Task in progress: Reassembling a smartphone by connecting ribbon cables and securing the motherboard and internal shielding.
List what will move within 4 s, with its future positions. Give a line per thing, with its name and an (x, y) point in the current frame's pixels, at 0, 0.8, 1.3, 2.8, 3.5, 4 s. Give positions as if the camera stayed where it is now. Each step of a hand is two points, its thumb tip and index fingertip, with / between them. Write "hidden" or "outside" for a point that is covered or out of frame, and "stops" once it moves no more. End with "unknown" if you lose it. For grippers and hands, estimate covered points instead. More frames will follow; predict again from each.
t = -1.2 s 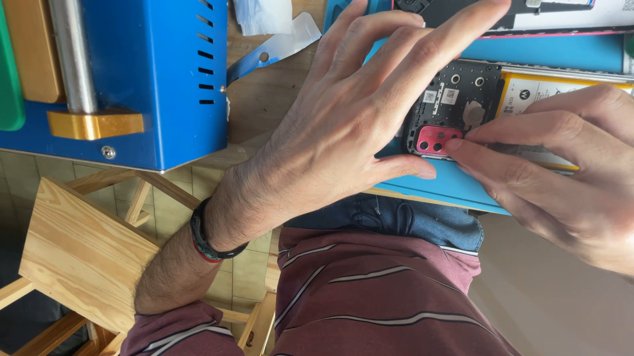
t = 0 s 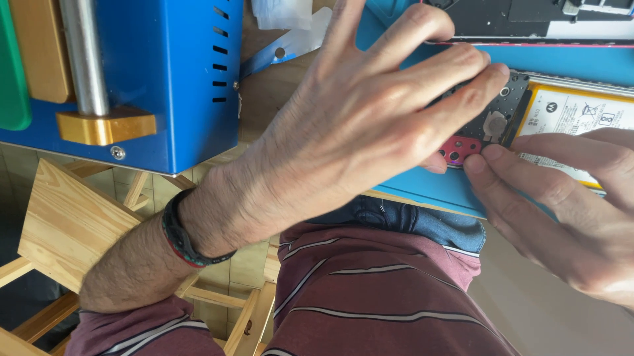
black motherboard cover with pink camera bezel: (479, 121) (499, 103) (497, 99) (498, 101) (466, 105) (453, 95)
left hand: (450, 126)/(486, 69) (492, 86)/(512, 41) (477, 62)/(486, 53) (458, 152)/(485, 58) (426, 134)/(426, 114) (384, 136)/(406, 112)
right hand: (485, 191)/(472, 161) (474, 220)/(471, 159) (470, 228)/(465, 160) (508, 168)/(521, 93) (509, 146)/(509, 102) (508, 131)/(484, 87)

